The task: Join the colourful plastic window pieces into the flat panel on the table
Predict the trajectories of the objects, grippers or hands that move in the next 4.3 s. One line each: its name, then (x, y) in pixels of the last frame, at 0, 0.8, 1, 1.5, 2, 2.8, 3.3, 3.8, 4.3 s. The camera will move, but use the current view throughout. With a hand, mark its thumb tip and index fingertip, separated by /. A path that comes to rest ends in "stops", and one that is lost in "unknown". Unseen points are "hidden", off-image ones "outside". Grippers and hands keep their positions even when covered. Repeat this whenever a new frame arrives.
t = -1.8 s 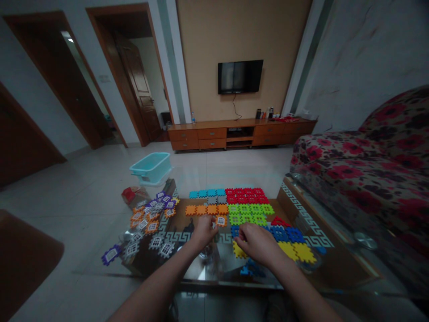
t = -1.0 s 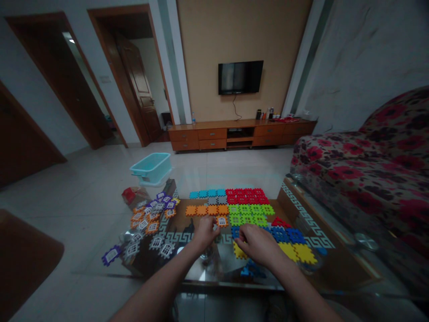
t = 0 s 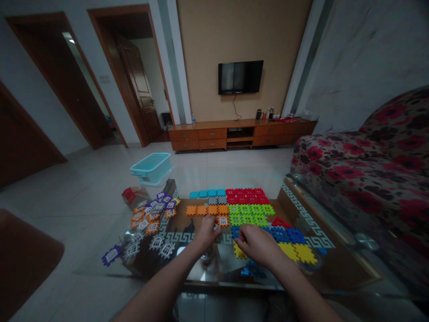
left hand: (217, 227)/(218, 225) (219, 227)/(219, 225) (218, 227)/(219, 225) (219, 227)/(219, 224) (219, 227)/(219, 224) (219, 228)/(219, 223) (187, 220)/(186, 214) (161, 227)/(155, 219) (155, 227)/(154, 217)

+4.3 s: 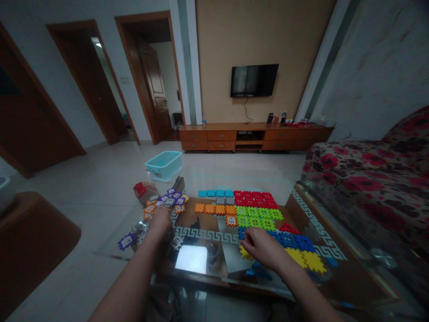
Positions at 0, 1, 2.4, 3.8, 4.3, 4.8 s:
orange square piece with white window: (163, 216) (229, 229) stops
left hand: (165, 220)/(165, 211) (229, 240)/(223, 212) (228, 231)/(226, 225) (186, 210)/(183, 207) (185, 207)/(175, 206) (182, 211)/(173, 205)
right hand: (245, 241)/(249, 246) (234, 227)/(232, 220) (233, 229)/(233, 224) (233, 239)/(231, 222) (232, 240)/(230, 223) (230, 241)/(230, 225)

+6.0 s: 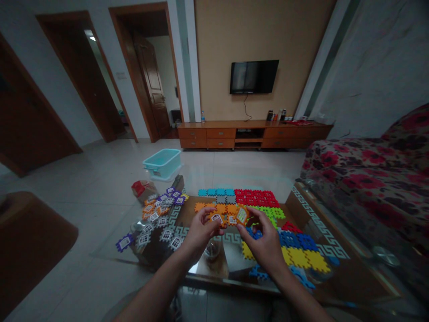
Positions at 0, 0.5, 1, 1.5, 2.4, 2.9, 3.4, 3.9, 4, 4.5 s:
orange square piece with white window: (242, 215) (239, 218) (234, 222) (235, 228) (236, 231) (235, 230) (233, 227) (234, 229) (234, 230) (236, 225)
orange square piece with white window: (217, 220) (227, 220) (229, 221) (232, 227) (233, 231) (233, 229) (231, 226) (232, 228) (232, 229) (234, 226)
left hand: (225, 219)/(215, 212) (224, 219)/(226, 211) (226, 221)/(231, 218) (229, 226)/(232, 220) (231, 229)/(232, 222) (231, 231)/(234, 224) (229, 229)/(233, 224) (230, 230)/(233, 225) (230, 231)/(233, 225) (233, 235)/(226, 220)
right hand: (241, 223)/(246, 210) (239, 226)/(243, 212) (236, 231)/(237, 214) (237, 237)/(234, 218) (240, 239)/(235, 219) (239, 239)/(234, 217) (239, 238)/(236, 218) (239, 239)/(235, 219) (241, 239)/(236, 220) (243, 233)/(242, 217)

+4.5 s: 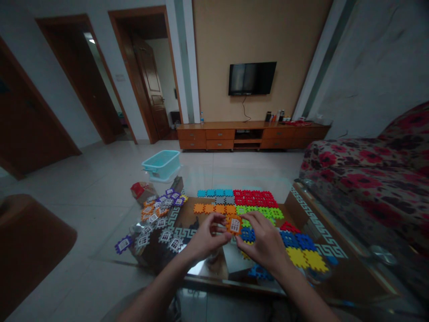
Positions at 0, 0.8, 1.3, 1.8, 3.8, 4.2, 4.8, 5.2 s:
orange square piece with white window: (235, 225) (234, 224) (235, 225) (234, 226) (216, 215) (218, 220) stops
orange square piece with white window: (232, 226) (231, 225) (232, 226) (232, 227) (216, 217) (218, 223) stops
left hand: (231, 235)/(225, 220) (227, 233)/(232, 223) (228, 232)/(233, 224) (226, 233)/(233, 228) (210, 221)/(212, 219) (213, 226)/(213, 225) stops

